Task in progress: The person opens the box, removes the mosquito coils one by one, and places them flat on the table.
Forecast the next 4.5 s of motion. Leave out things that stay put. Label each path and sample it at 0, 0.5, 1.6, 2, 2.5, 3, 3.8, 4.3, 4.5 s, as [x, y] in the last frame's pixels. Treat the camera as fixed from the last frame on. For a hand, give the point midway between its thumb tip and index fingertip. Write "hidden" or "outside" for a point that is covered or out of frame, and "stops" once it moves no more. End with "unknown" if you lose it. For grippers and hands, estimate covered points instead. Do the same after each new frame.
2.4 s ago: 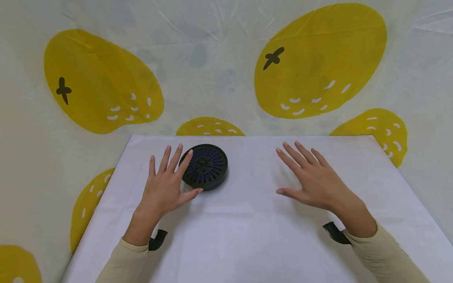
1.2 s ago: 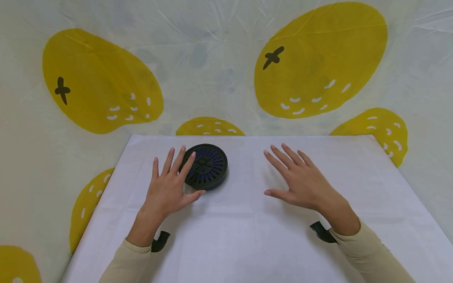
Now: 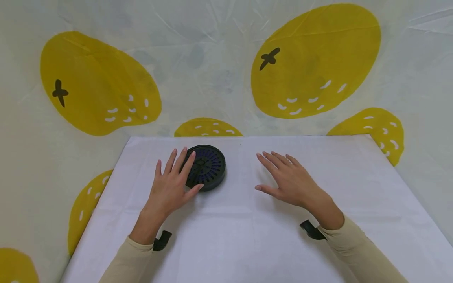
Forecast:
black round slotted lid: [203, 166] [203, 166] [203, 166] [203, 166] [204, 164] [203, 164] [198, 165] [190, 164] [186, 164]
left hand: [202, 171] [200, 166] [205, 162] [205, 163] [205, 162] [204, 162] [198, 162] [190, 161] [185, 161]
right hand: [263, 173] [263, 171] [243, 168] [238, 168] [233, 170] [232, 168] [227, 167] stops

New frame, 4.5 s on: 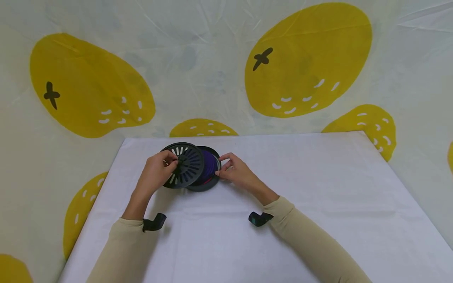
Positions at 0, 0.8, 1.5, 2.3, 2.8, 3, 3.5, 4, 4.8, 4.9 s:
black round slotted lid: [181, 165] [165, 166] [150, 169] [146, 174] [145, 176] [144, 177] stops
left hand: [181, 162] [162, 163] [146, 166] [143, 171] [142, 173] [142, 174] [144, 170] [157, 168] [179, 168] [180, 169]

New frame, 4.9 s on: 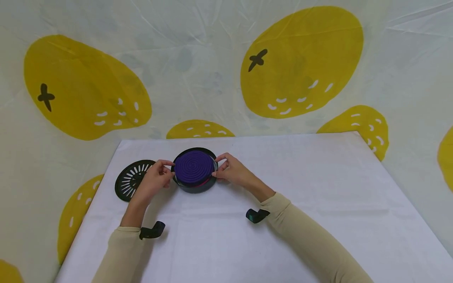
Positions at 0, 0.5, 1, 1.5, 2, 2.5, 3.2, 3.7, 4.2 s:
right hand: [218, 168] [218, 168] [219, 168] [218, 168] [218, 168] [218, 168] [218, 168] [219, 167] [216, 159]

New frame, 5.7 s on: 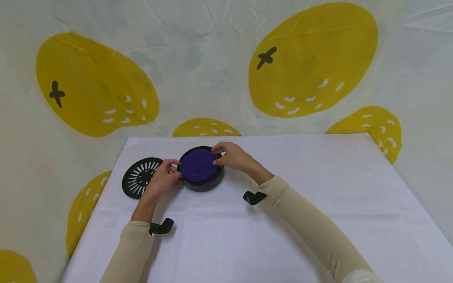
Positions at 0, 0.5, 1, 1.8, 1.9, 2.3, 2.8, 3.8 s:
purple mosquito coil: [199, 165] [199, 165] [199, 166] [199, 167] [199, 167] [202, 166] [205, 166] [213, 162]
right hand: [216, 157] [217, 157] [215, 155] [209, 160] [209, 160] [213, 160] [218, 160] [225, 157]

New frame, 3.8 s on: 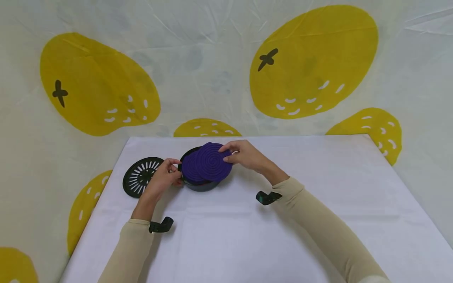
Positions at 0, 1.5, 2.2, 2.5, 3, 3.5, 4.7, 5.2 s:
purple mosquito coil: [214, 162] [231, 151] [235, 146] [237, 145] [239, 146] [239, 148] stops
right hand: [226, 157] [245, 147] [248, 142] [250, 142] [252, 142] [252, 144] stops

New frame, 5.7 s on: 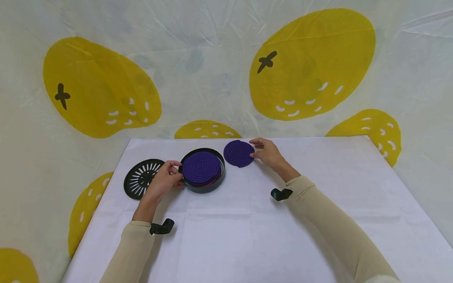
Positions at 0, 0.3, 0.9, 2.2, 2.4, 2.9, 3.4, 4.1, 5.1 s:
right hand: [255, 149] [255, 150] [251, 150] [230, 150] [227, 150] [221, 153] [216, 157] stops

